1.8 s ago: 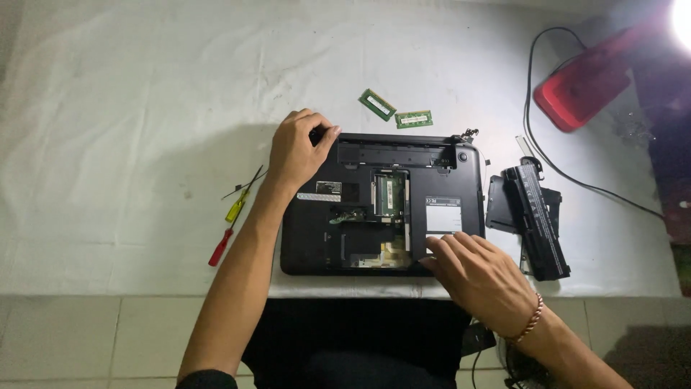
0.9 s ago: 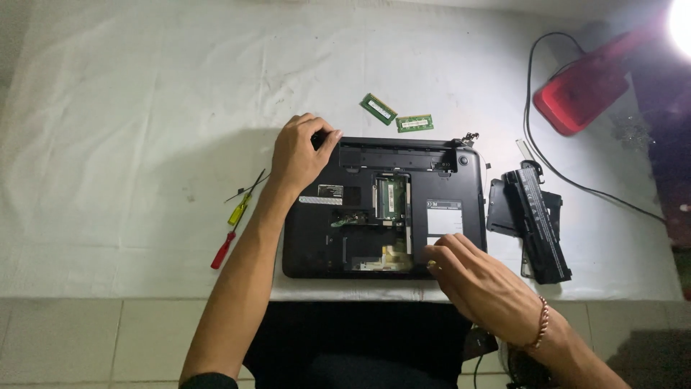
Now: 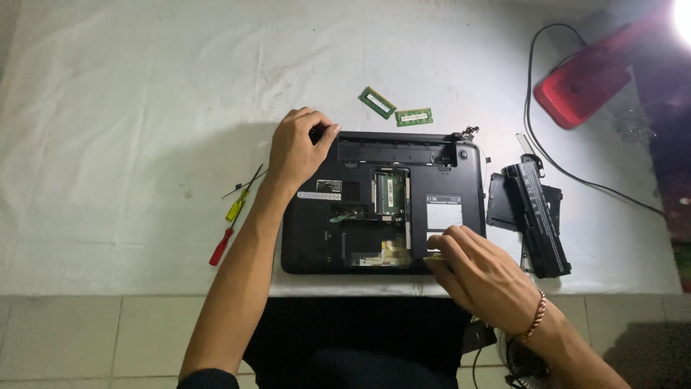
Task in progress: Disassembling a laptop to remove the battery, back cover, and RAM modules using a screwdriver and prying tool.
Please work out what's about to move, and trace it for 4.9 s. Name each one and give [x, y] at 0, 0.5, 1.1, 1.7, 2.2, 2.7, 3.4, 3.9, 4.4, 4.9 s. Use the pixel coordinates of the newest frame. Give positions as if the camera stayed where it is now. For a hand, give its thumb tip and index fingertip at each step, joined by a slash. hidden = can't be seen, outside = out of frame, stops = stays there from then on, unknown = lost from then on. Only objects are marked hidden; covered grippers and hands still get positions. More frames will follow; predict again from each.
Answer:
yellow-handled screwdriver: [434, 255] [435, 254] [436, 252] [459, 249] [460, 229] [479, 226] [471, 234] [471, 234] [470, 234] [477, 239]
left hand: [338, 127]/[330, 134] [338, 126]/[330, 134] [338, 126]/[331, 134] [351, 130]/[342, 131] [416, 241]/[423, 237] [349, 134]/[346, 128] [317, 117]/[317, 115] [314, 112]/[317, 112] [341, 114]/[346, 113] [335, 119]/[344, 117]
right hand: [430, 265]/[431, 249] [432, 266]/[427, 250] [437, 262]/[435, 248] [455, 249]/[454, 238] [463, 224]/[462, 219] [487, 224]/[491, 218] [480, 233]/[483, 227] [480, 234]/[482, 228] [479, 234]/[481, 229] [492, 235]/[496, 232]

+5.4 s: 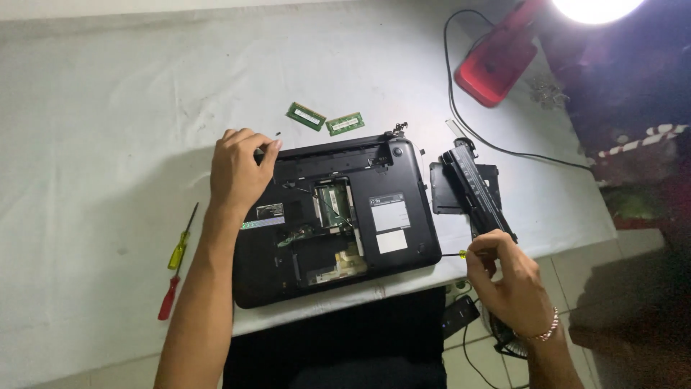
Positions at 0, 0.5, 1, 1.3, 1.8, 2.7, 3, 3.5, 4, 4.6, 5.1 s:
yellow-handled screwdriver: [464, 254] [462, 256] [421, 263] [397, 262] [413, 250] [324, 282] [306, 290] hidden hidden hidden hidden
right hand: [470, 258]/[472, 253] [464, 264]/[467, 257] [426, 266]/[427, 263] [403, 270]/[404, 266] [416, 256]/[414, 248] [329, 287]/[329, 285] [314, 291]/[314, 288] [303, 279]/[315, 289] [284, 329]/[283, 311] [298, 291]/[275, 294] [292, 301]/[290, 293]

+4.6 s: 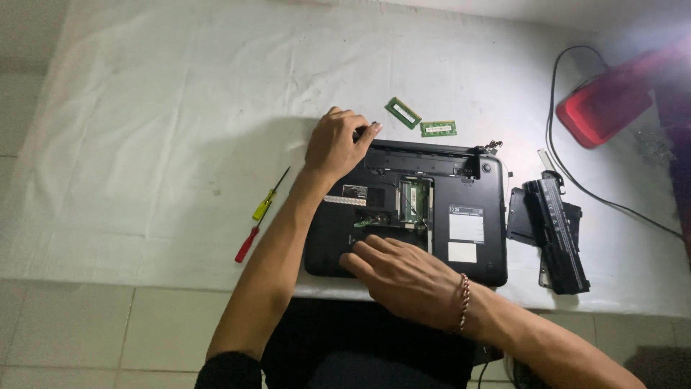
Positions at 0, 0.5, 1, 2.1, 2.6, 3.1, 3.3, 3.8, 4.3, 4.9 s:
yellow-handled screwdriver: hidden hidden hidden hidden [369, 263] [388, 249] [395, 242] [416, 226] [460, 179] [470, 169]
left hand: [380, 127]/[367, 133] [380, 127]/[366, 133] [377, 124]/[366, 138] [376, 124]/[366, 138] [376, 125]/[366, 137] [375, 123]/[365, 137] [376, 123]/[365, 137] [392, 139]/[390, 135] [419, 192]/[427, 187] [369, 125]/[368, 124]
right hand: [371, 271]/[351, 267] [364, 279]/[363, 271] [365, 273]/[364, 267] [370, 274]/[366, 267] [368, 268]/[370, 261] [371, 270]/[363, 265] [377, 266]/[371, 262] [415, 234]/[405, 224] [461, 182]/[463, 172] [471, 169]/[476, 158]

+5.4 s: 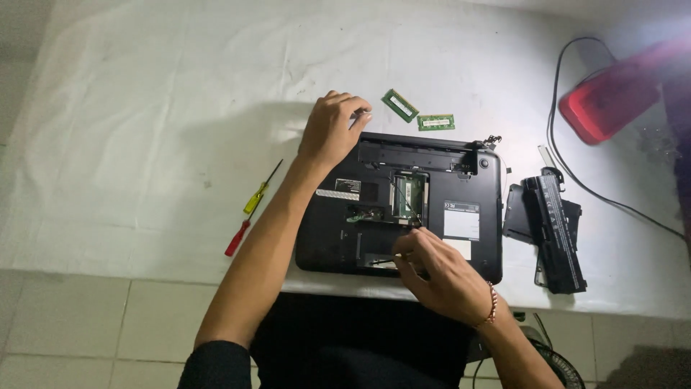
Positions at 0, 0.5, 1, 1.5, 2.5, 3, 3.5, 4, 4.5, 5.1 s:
yellow-handled screwdriver: [395, 258] [392, 260] hidden hidden hidden hidden [378, 261] [382, 259] [427, 234] [437, 226]
left hand: [370, 117]/[368, 113] [378, 123]/[369, 126] [378, 122]/[370, 123] [378, 121]/[370, 122] [376, 119]/[368, 122] [376, 119]/[369, 123] [371, 117]/[369, 124] [372, 111]/[368, 121] [404, 150]/[399, 154] [358, 237]/[357, 224]
right hand: [400, 262]/[401, 259] [394, 262]/[394, 260] [386, 256]/[386, 277] [353, 281]/[361, 266] [380, 267]/[374, 264] [386, 271]/[365, 266] [381, 266]/[384, 259] [385, 261]/[387, 260] [424, 241]/[419, 231] [437, 230]/[440, 221]

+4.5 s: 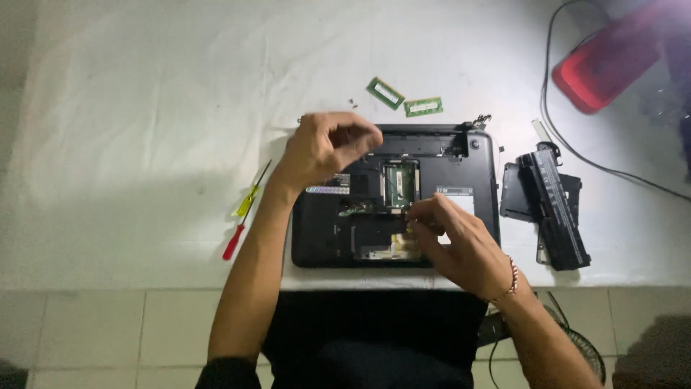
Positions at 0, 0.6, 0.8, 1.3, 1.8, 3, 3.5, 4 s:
yellow-handled screwdriver: [416, 223] [426, 213] [420, 212] [423, 212] [423, 211] [415, 210] [418, 188] [407, 175]
left hand: [381, 140]/[378, 145] [345, 231]/[344, 218] [285, 219]/[277, 214] [230, 212]/[230, 198] [278, 182]/[272, 174] [333, 147]/[347, 136] [295, 137]/[325, 123] [308, 140]/[319, 128]
right hand: [413, 229]/[408, 220] [427, 217]/[429, 208] [426, 212]/[424, 205] [427, 214]/[424, 202] [427, 213]/[422, 204] [414, 210]/[416, 206] [416, 189]/[416, 184] [411, 182]/[412, 173]

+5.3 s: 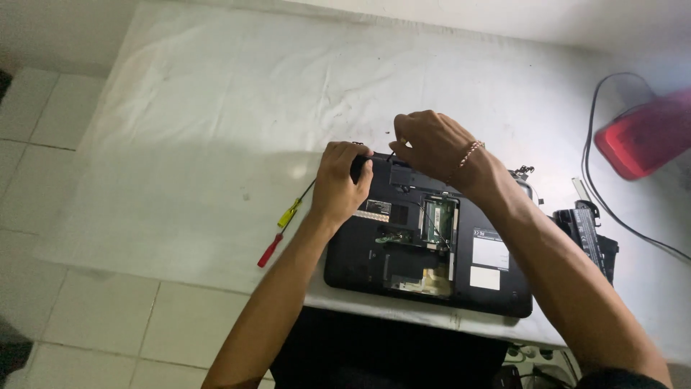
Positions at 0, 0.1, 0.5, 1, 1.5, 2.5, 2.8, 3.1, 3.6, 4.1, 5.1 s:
yellow-handled screwdriver: [395, 151] [394, 153] [390, 157] hidden hidden [394, 154] [393, 154] [391, 153] [392, 151] [397, 144] [401, 133]
thin black wire: hidden hidden hidden hidden hidden [359, 105] [356, 110] [348, 104] [317, 120] [295, 195] [297, 194]
left hand: [367, 161]/[370, 155] [368, 162]/[369, 156] [367, 162]/[369, 156] [370, 158]/[370, 156] [370, 170]/[370, 163] [348, 132]/[335, 108] [362, 145]/[374, 118] [366, 148]/[385, 131] [379, 153]/[385, 148] [380, 152]/[391, 150] [382, 150]/[391, 143]
right hand: [396, 146]/[403, 145] [390, 147]/[401, 150] [394, 145]/[407, 150] [392, 156]/[385, 146] [385, 141]/[395, 141] [394, 146]/[393, 137] [384, 146]/[392, 138] [393, 143]/[391, 132] [390, 140]/[393, 137] [396, 142]/[395, 129] [391, 134]/[388, 125]

